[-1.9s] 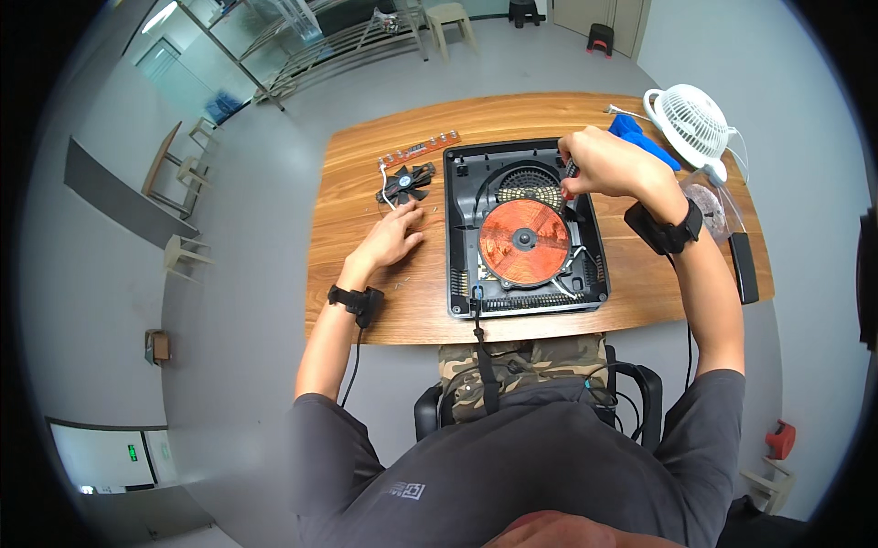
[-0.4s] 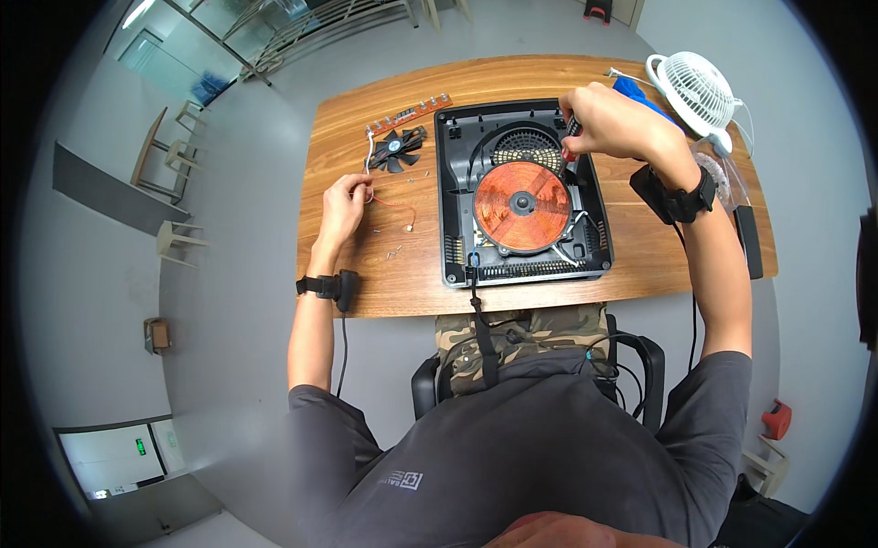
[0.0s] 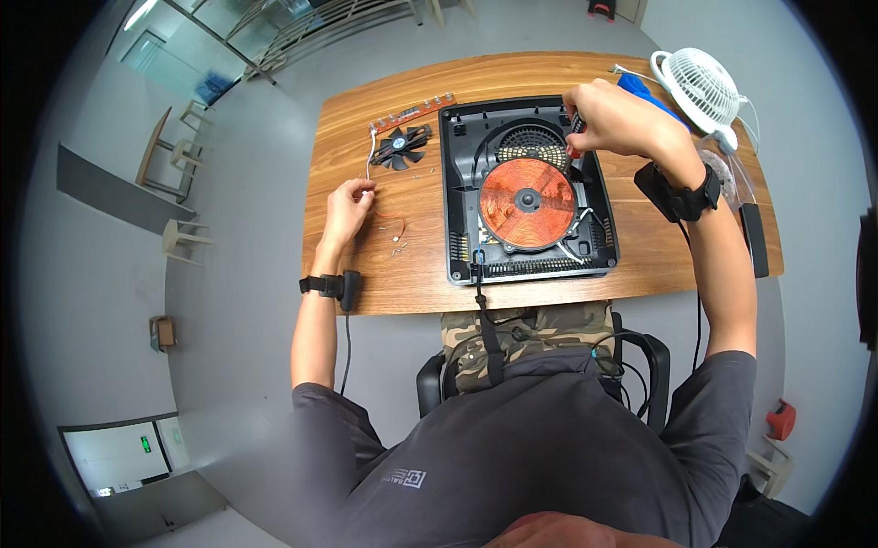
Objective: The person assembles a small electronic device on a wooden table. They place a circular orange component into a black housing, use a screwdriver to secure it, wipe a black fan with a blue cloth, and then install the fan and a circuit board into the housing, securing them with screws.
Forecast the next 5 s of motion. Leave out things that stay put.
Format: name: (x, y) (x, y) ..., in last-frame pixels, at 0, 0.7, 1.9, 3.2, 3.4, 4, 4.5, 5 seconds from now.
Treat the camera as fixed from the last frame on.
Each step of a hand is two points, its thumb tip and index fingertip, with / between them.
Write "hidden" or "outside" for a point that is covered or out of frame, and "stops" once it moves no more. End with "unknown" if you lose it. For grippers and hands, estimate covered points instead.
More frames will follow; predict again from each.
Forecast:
red-handled screwdriver: (575, 136) (576, 136) (575, 139) (638, 148) (632, 152) (618, 174) stops
black cooling fan: (401, 147) (401, 147) (404, 145) (402, 121) (384, 116) (366, 101) (381, 136) (347, 133)
left hand: (370, 192)/(371, 185) (378, 192)/(379, 184) (386, 160)/(388, 144) (398, 147)/(394, 127) (392, 146)/(390, 125) (395, 120)/(386, 104) (401, 154)/(392, 141) (378, 143)/(376, 131)
right hand: (577, 139)/(583, 119) (577, 142)/(585, 120) (576, 149)/(580, 127) (642, 146)/(652, 143) (637, 152)/(648, 147) (615, 188)/(630, 181) (614, 185)/(630, 185) (458, 179)/(467, 172)

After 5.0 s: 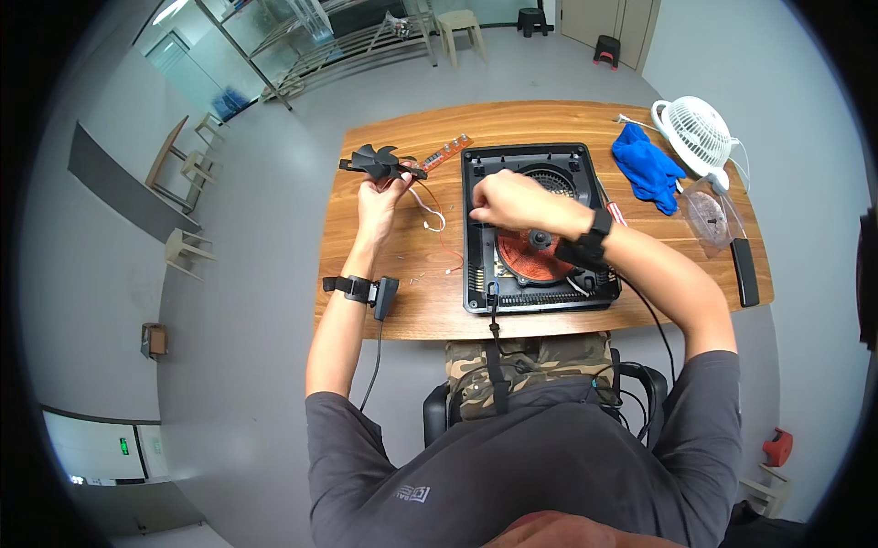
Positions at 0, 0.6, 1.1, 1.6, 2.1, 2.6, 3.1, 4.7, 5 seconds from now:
black cooling fan: (380, 164) (371, 169) (376, 175) (384, 173) (386, 179) (388, 177) (394, 175) (476, 120) (486, 106)
blue cloth: (648, 167) (648, 167) (648, 167) (648, 167) (648, 167) (648, 167) (648, 167) (635, 151) (565, 109)
left hand: (405, 178)/(403, 166) (397, 178)/(395, 166) (400, 189)/(391, 172) (403, 188)/(393, 170) (400, 194)/(395, 178) (405, 194)/(398, 177) (411, 193)/(400, 173) (472, 152)/(484, 146) (482, 137)/(494, 125)
right hand: (477, 216)/(485, 210) (434, 221)/(446, 217) (443, 218)/(456, 216) (448, 216)/(454, 207) (449, 220)/(458, 211) (439, 227)/(453, 225) (437, 223)/(454, 214) (635, 150)/(641, 122) (573, 109)/(583, 65)

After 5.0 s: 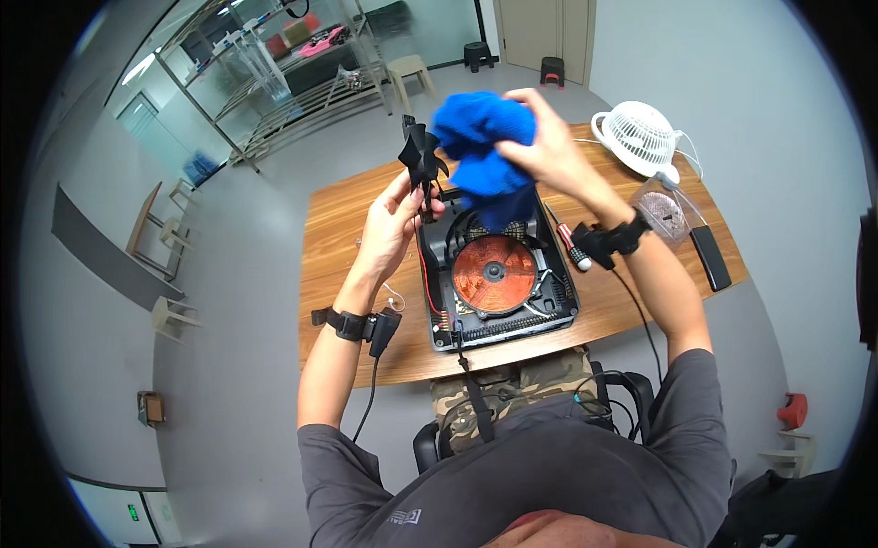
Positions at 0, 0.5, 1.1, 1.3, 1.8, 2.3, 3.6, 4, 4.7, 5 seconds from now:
black cooling fan: (421, 158) (408, 142) (405, 147) (400, 181) (391, 246) (418, 232) (401, 229) (383, 216) (382, 198) (411, 219)
blue cloth: (484, 151) (444, 198) (450, 221) (468, 227) (421, 212) (462, 183) (454, 214) (467, 206) (415, 227) (464, 189)
left hand: (420, 187)/(433, 174) (424, 199)/(431, 181) (418, 199)/(422, 183) (401, 211)/(416, 201) (414, 243)/(420, 233) (410, 258)/(426, 244) (397, 259)/(407, 238) (385, 239)/(402, 227) (394, 238)/(400, 224) (405, 250)/(399, 218)
right hand: (501, 145)/(506, 100) (451, 216)/(437, 166) (451, 238)/(433, 197) (473, 210)/(458, 174) (431, 243)/(411, 189) (475, 180)/(461, 130) (446, 202)/(453, 155) (452, 190)/(468, 136) (443, 253)/(411, 224) (463, 172)/(465, 124)

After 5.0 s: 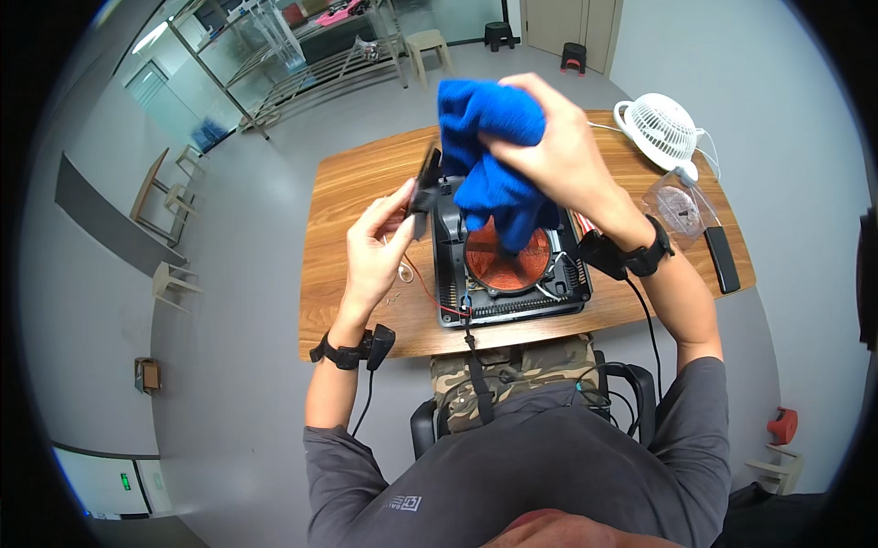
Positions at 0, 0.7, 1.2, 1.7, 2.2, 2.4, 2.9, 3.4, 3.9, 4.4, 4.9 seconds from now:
black cooling fan: (427, 188) (405, 207) (442, 188) (458, 185) (477, 183) (478, 183) (494, 176) (502, 180) (509, 188) (510, 199) (508, 201)
blue cloth: (494, 153) (447, 199) (532, 160) (610, 162) (606, 181) (608, 187) (616, 179) stops
left hand: (418, 219)/(414, 186) (449, 223)/(404, 157) (432, 210)/(408, 167) (448, 200)/(439, 170) (465, 200)/(460, 169) (467, 198)/(463, 171) (481, 188)/(478, 165) (481, 192)/(479, 171) (488, 199)/(487, 180) (489, 208)/(492, 193) (481, 212)/(488, 195)
right hand: (487, 142)/(493, 92) (472, 227)/(445, 210) (545, 160)/(521, 131) (613, 151)/(602, 124) (601, 192)/(596, 163) (597, 187)/(596, 160) (530, 183)/(521, 162) (536, 186)/(529, 169) (542, 194)/(537, 177) (548, 205)/(542, 189) (547, 206)/(542, 191)

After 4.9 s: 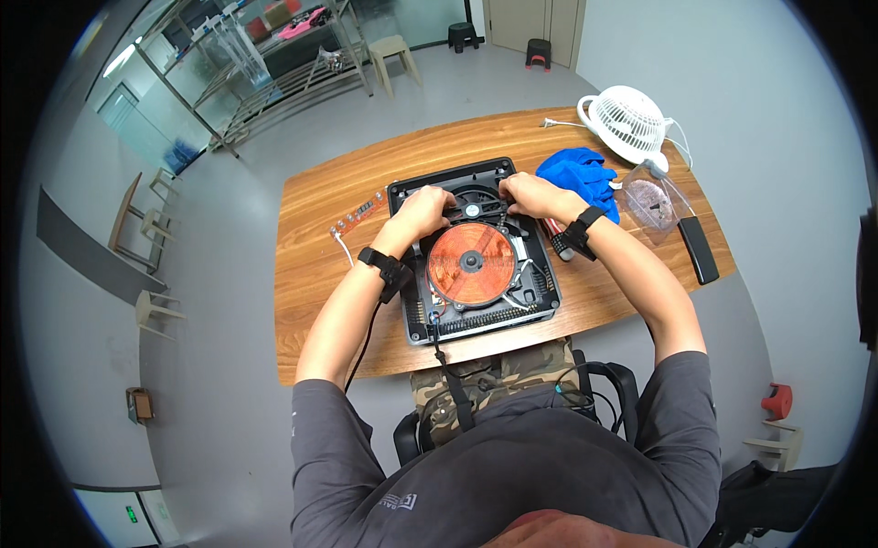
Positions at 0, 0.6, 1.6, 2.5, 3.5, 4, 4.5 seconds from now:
black cooling fan: (472, 210) (472, 210) (450, 216) (446, 213) stops
left hand: (445, 223)/(451, 205) (421, 222)/(424, 211) (431, 232)/(427, 229) (424, 235)/(422, 232) (418, 272)/(416, 268) (427, 293)/(431, 285) (427, 301)/(433, 292)
right hand: (511, 211)/(505, 196) (513, 210)/(508, 198) (463, 224)/(454, 216) (462, 229)/(441, 222) stops

